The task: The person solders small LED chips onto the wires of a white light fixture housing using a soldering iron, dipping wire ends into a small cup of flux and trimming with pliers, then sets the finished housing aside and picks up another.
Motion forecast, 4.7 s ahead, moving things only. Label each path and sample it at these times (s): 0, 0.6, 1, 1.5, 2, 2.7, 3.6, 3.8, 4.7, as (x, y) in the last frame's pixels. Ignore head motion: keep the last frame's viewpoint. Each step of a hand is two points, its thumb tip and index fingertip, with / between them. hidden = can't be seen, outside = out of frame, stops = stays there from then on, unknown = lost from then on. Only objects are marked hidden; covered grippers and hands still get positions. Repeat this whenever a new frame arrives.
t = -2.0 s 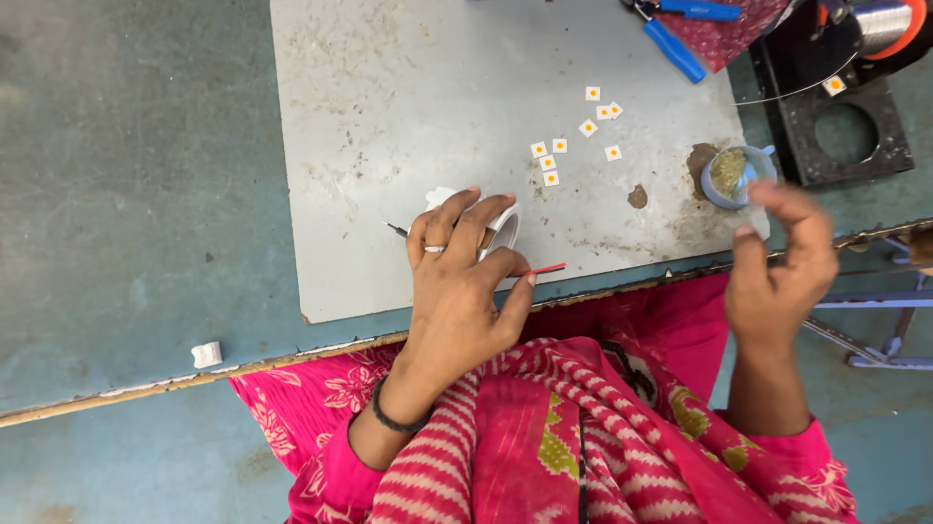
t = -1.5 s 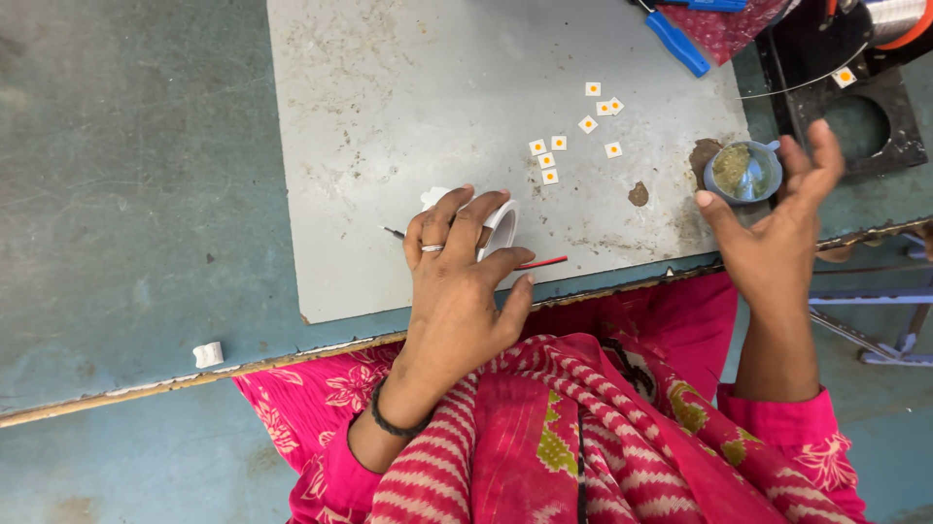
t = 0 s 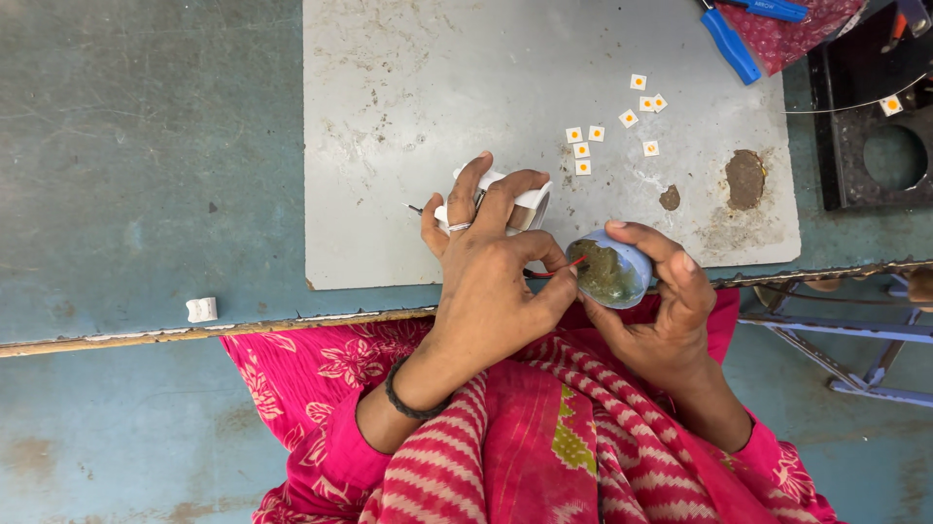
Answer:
white light fixture housing with wires: (499, 202) (498, 202) (497, 201) (499, 203) (496, 205) (466, 141) (455, 177) (453, 179) (464, 192)
small blue flux cup: (608, 269) (608, 264) (603, 268) (603, 266) (640, 252) (752, 195) stops
small white and yellow LED chip: (583, 167) (583, 167) (583, 167) (583, 167) (583, 167) (583, 167) (546, 245) (547, 248) (520, 258)
left hand: (565, 284)/(555, 283) (564, 284)/(553, 282) (563, 283)/(548, 282) (560, 283)/(545, 282) (557, 283)/(546, 284) (490, 229)/(504, 209) (495, 276)/(502, 258) (498, 276)/(498, 262) (512, 285)/(506, 274)
right hand: (581, 289)/(680, 258) (577, 287)/(673, 246) (575, 291)/(668, 254) (575, 287)/(669, 247) (607, 274)/(722, 226) (610, 202)/(618, 146) (557, 255)/(570, 206) (559, 259)/(569, 207) (534, 261)/(550, 208)

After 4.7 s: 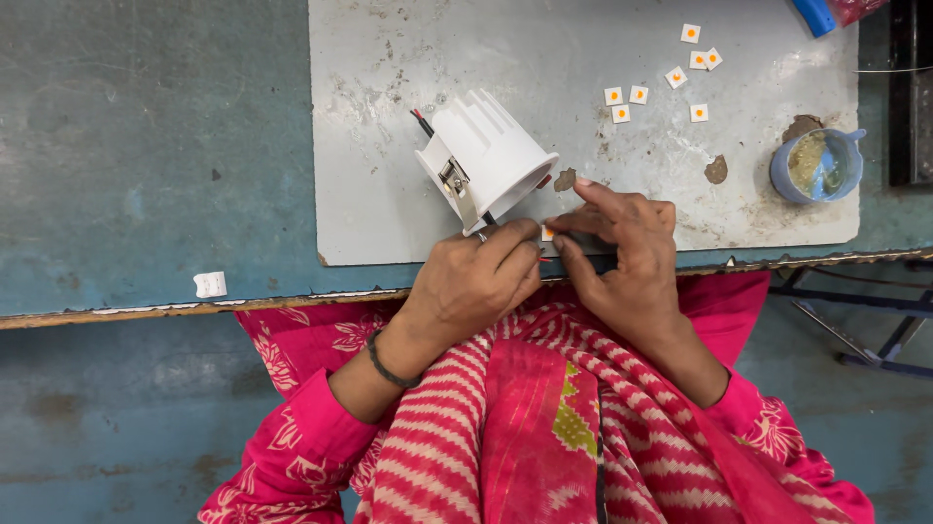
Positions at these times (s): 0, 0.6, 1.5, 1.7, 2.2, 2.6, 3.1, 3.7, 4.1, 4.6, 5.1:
white light fixture housing with wires: (485, 159) (485, 156) (471, 168) (477, 161) (479, 158) (483, 159) (476, 163) (471, 168) stops
blue-handled soldering iron: hidden hidden hidden hidden hidden (853, 229) (869, 228) outside outside outside outside
right hand: (559, 235)/(581, 179) (558, 240)/(582, 179) outside unknown

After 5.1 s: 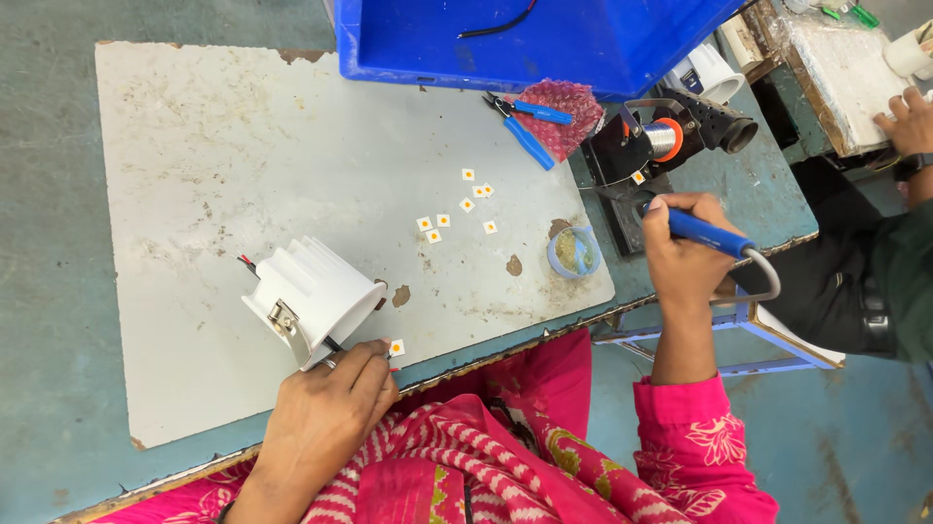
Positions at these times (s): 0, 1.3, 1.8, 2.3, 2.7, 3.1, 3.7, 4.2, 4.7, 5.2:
white light fixture housing with wires: (315, 298) (315, 296) (315, 295) (315, 296) (315, 296) (318, 291) (335, 274) stops
blue-handled soldering iron: (665, 217) (679, 224) (685, 216) (679, 212) (686, 214) (707, 253) (628, 275) (563, 330) (548, 333) (552, 340)
right hand: (655, 202)/(665, 202) (670, 209)/(678, 211) (684, 198)/(688, 202) (679, 195)/(683, 199) (688, 195)/(692, 197) (732, 240)/(719, 248) (649, 264)/(632, 277) (564, 318)/(569, 312) (537, 324)/(545, 323) (543, 333)/(552, 324)

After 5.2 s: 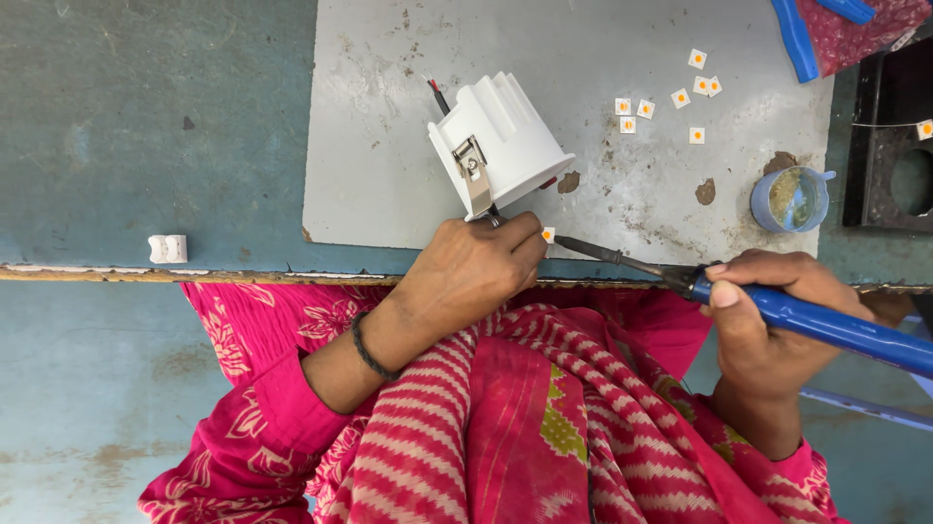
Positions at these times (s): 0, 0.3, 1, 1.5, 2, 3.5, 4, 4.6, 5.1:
white light fixture housing with wires: (499, 146) (497, 149) (494, 152) (492, 152) (491, 154) (488, 159) (507, 132) stops
small white and yellow LED chip: (548, 234) (548, 234) (548, 234) (548, 234) (548, 234) (548, 234) (538, 262) (529, 241) (536, 248)
blue-handled soldering iron: (723, 290) (707, 291) (714, 296) (697, 293) (704, 293) (601, 219) (596, 234) (592, 205) (591, 210)
left hand: (527, 261)/(522, 252) (527, 264)/(523, 253) (527, 269)/(525, 252) (528, 262)/(523, 253) (527, 263)/(521, 254) (523, 276)/(522, 257) (518, 256)/(532, 238) (507, 243)/(513, 231) (510, 250)/(522, 239)
right hand: (719, 279)/(728, 273) (694, 281)/(703, 274) (708, 282)/(716, 278) (684, 279)/(689, 277) (700, 281)/(708, 273) (573, 263)/(596, 233) (542, 264)/(586, 251) (526, 248)/(579, 217) (533, 248)/(581, 219)

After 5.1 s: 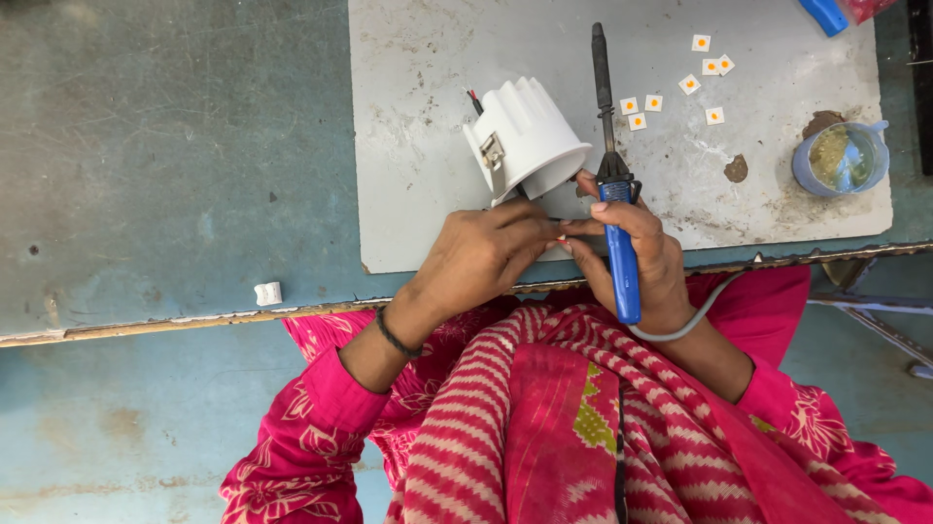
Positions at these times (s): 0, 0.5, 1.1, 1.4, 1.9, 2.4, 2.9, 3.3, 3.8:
white light fixture housing with wires: (526, 140) (526, 142) (521, 146) (508, 152) stops
blue-handled soldering iron: (615, 196) (608, 202) (724, 218) (800, 197) (917, 165) outside (701, 162) (847, 178) (907, 255)
thin silver solder wire: (920, 61) (920, 61) (920, 61) (920, 61) (924, 89) (928, 113) (873, 95) (847, 95) (846, 91)
left hand: (544, 247)/(553, 235) (537, 253)/(531, 247) stops
right hand: (568, 242)/(604, 206) (564, 240)/(594, 212) (690, 247)/(739, 214) outside unknown

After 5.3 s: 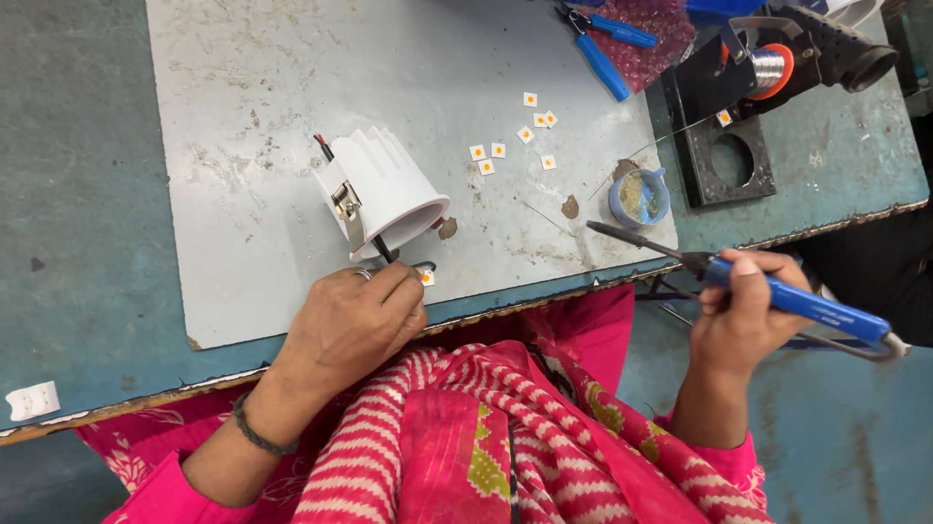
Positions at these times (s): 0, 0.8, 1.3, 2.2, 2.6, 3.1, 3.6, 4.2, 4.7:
white light fixture housing with wires: (379, 191) (393, 179) (397, 177) (398, 183) (399, 184) (399, 185) (399, 187) (399, 185) (417, 137)
small white and yellow LED chip: (426, 277) (433, 272) (439, 273) (439, 275) (438, 277) (440, 275) (439, 276) (440, 274) (454, 225)
blue-handled soldering iron: (726, 272) (721, 248) (613, 273) (579, 296) (585, 294) (580, 296) (577, 309) (591, 297) hidden
left hand: (420, 303)/(405, 298) (425, 300)/(413, 287) (427, 299)/(419, 288) (435, 306)/(423, 290) (431, 301)/(423, 286) (433, 301)/(426, 288) (432, 297)/(425, 290) (434, 299)/(427, 287) (449, 241)/(448, 221)
right hand: (751, 262)/(743, 264) (746, 233)/(718, 242) (635, 257)/(623, 266) (570, 290)/(570, 285) (585, 282)/(584, 276) (578, 283)/(582, 280) (564, 305)/(564, 297) (593, 290)/(590, 282) unknown

